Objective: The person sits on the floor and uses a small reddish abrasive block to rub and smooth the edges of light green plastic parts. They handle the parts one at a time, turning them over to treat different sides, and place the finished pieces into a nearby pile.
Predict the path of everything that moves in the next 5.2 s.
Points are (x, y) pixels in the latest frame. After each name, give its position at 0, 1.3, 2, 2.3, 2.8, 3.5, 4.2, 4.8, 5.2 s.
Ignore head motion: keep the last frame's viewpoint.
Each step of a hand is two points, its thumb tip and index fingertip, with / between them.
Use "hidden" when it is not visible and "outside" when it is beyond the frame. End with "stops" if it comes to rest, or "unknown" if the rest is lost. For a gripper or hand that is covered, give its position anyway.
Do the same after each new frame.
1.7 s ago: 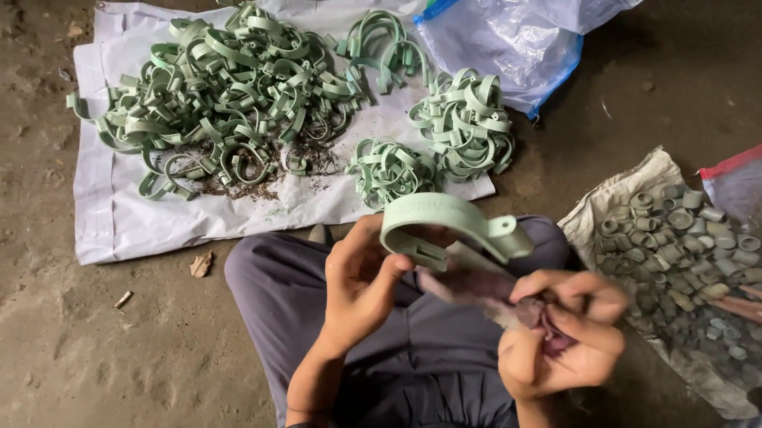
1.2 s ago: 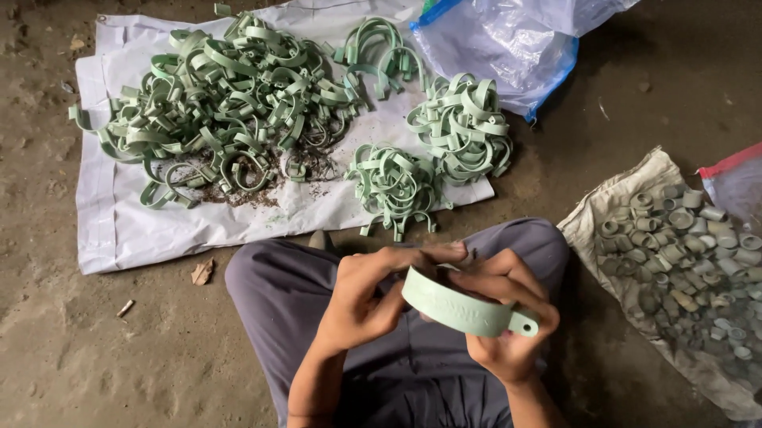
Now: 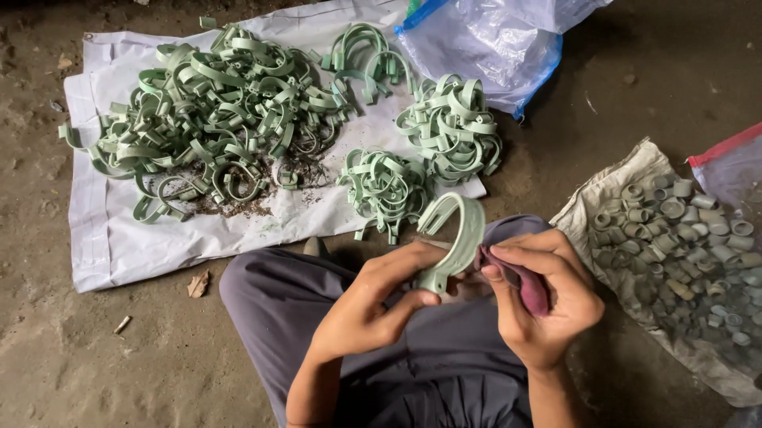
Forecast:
large light green plastic pipe clamp: (467, 238) (487, 224) (448, 229) (453, 230) (467, 228) (508, 285) (508, 279) (471, 236) (483, 243)
reddish-purple rubbing cloth: (508, 279) (561, 270) (508, 292) (507, 277) (496, 286) (534, 279) (529, 306) (509, 298) (530, 279)
left hand: (441, 296)/(454, 260) (454, 283)/(466, 259) (427, 265)/(435, 255) (427, 281)/(444, 258) (417, 268)/(444, 280) (455, 322)/(462, 332) (439, 278)/(481, 273) (459, 271)/(457, 256) (461, 266)/(466, 258)
right hand: (491, 256)/(495, 253) (590, 259)/(604, 245) (521, 279)/(512, 258) (497, 256)/(501, 243) (478, 276)/(478, 261) (524, 241)/(524, 233) (559, 291)/(555, 283) (535, 268)/(527, 271) (514, 238)/(520, 233)

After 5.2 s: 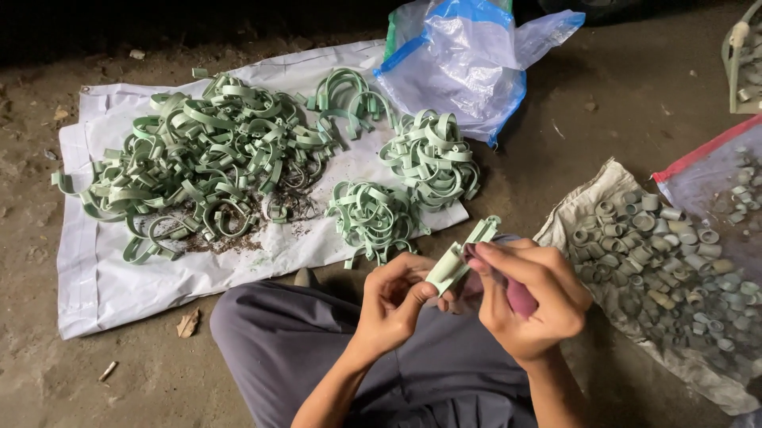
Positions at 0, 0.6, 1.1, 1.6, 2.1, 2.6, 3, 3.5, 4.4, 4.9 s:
large light green plastic pipe clamp: (457, 259) (434, 252) (430, 248) (440, 241) (454, 255) (388, 307) (371, 328) (377, 339) (383, 288) (383, 294)
reddish-purple rubbing cloth: (498, 288) (489, 318) (474, 310) (482, 285) (500, 270) (434, 288) (423, 291) (434, 295) (426, 292) (429, 287)
left hand: (438, 281)/(444, 275) (423, 283)/(431, 280) (426, 274)/(430, 251) (422, 264)/(429, 255) (453, 290)/(461, 295) (394, 289)/(389, 269) (387, 291)/(389, 298) (395, 305)/(393, 311) (366, 285)/(373, 271) (356, 289)/(366, 274)
right hand: (481, 251)/(484, 246) (477, 294)/(475, 285) (467, 284)/(471, 280) (478, 246)/(486, 240) (476, 244)/(470, 243) (395, 271)/(389, 270) (400, 277)/(396, 276) (391, 287)/(384, 289) (393, 282)/(390, 277) (399, 278)/(398, 275)

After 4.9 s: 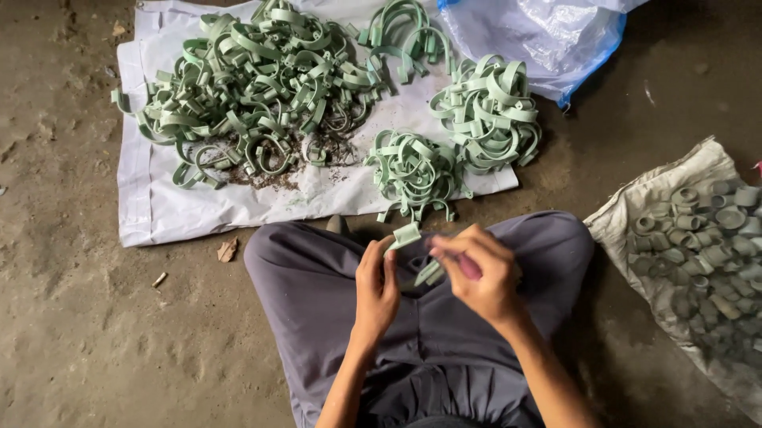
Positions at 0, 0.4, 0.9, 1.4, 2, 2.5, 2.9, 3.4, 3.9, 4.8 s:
large light green plastic pipe clamp: (414, 259) (402, 264) (428, 233) (431, 246) (428, 230) (434, 256) (452, 293) (451, 300) (457, 233) (521, 89)
reddish-purple rubbing cloth: (466, 263) (473, 253) (473, 272) (475, 282) (487, 271) (486, 287) (503, 295) (505, 301) (465, 276) (413, 251)
left hand: (387, 250)/(399, 236) (373, 241)/(387, 227) (405, 244)/(405, 201) (418, 258)/(413, 203) (416, 263)/(419, 264) (421, 303)/(424, 301) (432, 322)/(430, 319) (427, 332)/(422, 332) (424, 258)/(431, 257) (399, 232)/(398, 244)
right hand: (434, 248)/(434, 244) (465, 233)/(462, 229) (437, 271)/(446, 250) (430, 301)/(443, 276) (488, 278)/(493, 270) (460, 298)/(462, 288) (484, 294)/(484, 286) (490, 298)/(495, 288) (450, 253)/(460, 269) (537, 80)/(536, 83)

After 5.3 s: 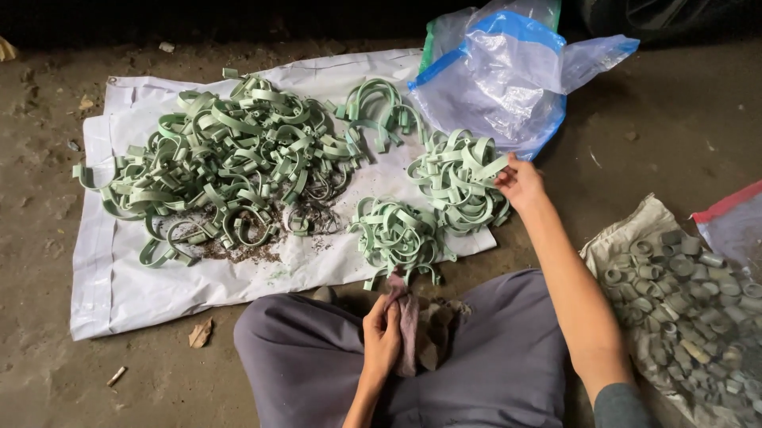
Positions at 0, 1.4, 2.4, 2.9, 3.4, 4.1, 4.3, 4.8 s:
reddish-purple rubbing cloth: (413, 325) (416, 326) (410, 305) (398, 304) (395, 343) (410, 286) (396, 275) (359, 252)
left hand: (395, 302)/(408, 291) (418, 325)/(411, 330) (364, 299)/(356, 294) (448, 386)/(426, 356) (369, 315)/(369, 315) (388, 306)/(406, 302) (363, 282)/(373, 278) (312, 257)/(323, 244)
right hand: (506, 158)/(508, 157) (431, 317)/(402, 270) (419, 289)/(425, 288) (413, 247)/(432, 260) (406, 270)/(429, 283) (409, 277)/(408, 277) (390, 265)/(398, 237) (350, 245)/(360, 244)

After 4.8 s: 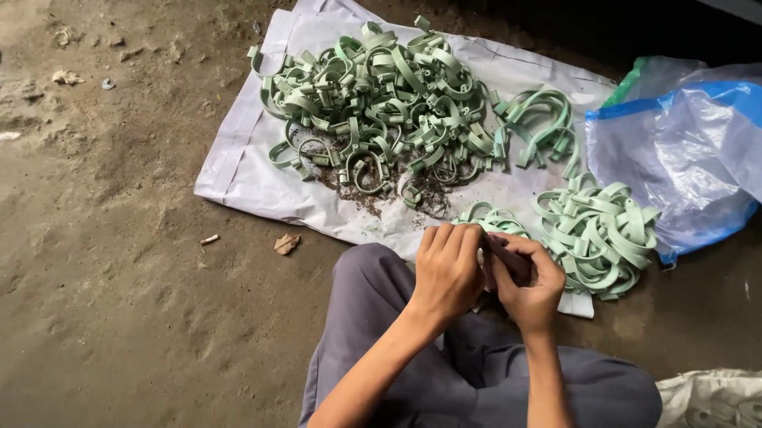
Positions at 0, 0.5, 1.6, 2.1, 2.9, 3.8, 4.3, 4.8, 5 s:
reddish-purple rubbing cloth: (504, 260) (486, 289) (524, 324) outside outside outside outside outside outside
small light green plastic pipe clamp: hidden hidden (479, 232) (557, 390) (545, 368) (561, 411) (571, 427) (558, 416) outside
left hand: (464, 244)/(479, 237) (341, 148)/(333, 138) (473, 252)/(487, 241) outside/(539, 403) (528, 420)/(528, 393) outside outside outside outside
right hand: (487, 248)/(499, 252) (509, 282)/(507, 272) (525, 311)/(546, 284) outside/(596, 415) (551, 425)/(550, 415) (615, 395)/(620, 391) outside outside outside

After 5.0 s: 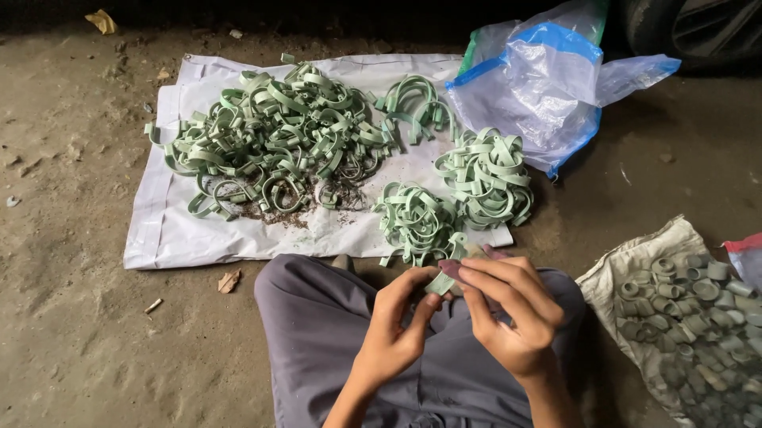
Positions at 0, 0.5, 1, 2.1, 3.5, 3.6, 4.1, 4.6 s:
reddish-purple rubbing cloth: (476, 276) (480, 295) (480, 306) (477, 319) (484, 316) (473, 327) (475, 309) (485, 302)
left hand: (438, 294)/(441, 276) (440, 295)/(438, 292) (434, 299)/(435, 303) (432, 303)/(433, 302) (419, 311)/(431, 320) (419, 300)/(425, 312) (417, 297)/(431, 302) (424, 286)/(428, 308)
right hand: (461, 274)/(464, 273) (459, 295)/(474, 274) (462, 286)/(462, 278) (463, 303)/(460, 297) (467, 293)/(465, 292) (446, 318)/(443, 317) (479, 291)/(480, 286) (475, 284)/(476, 275)

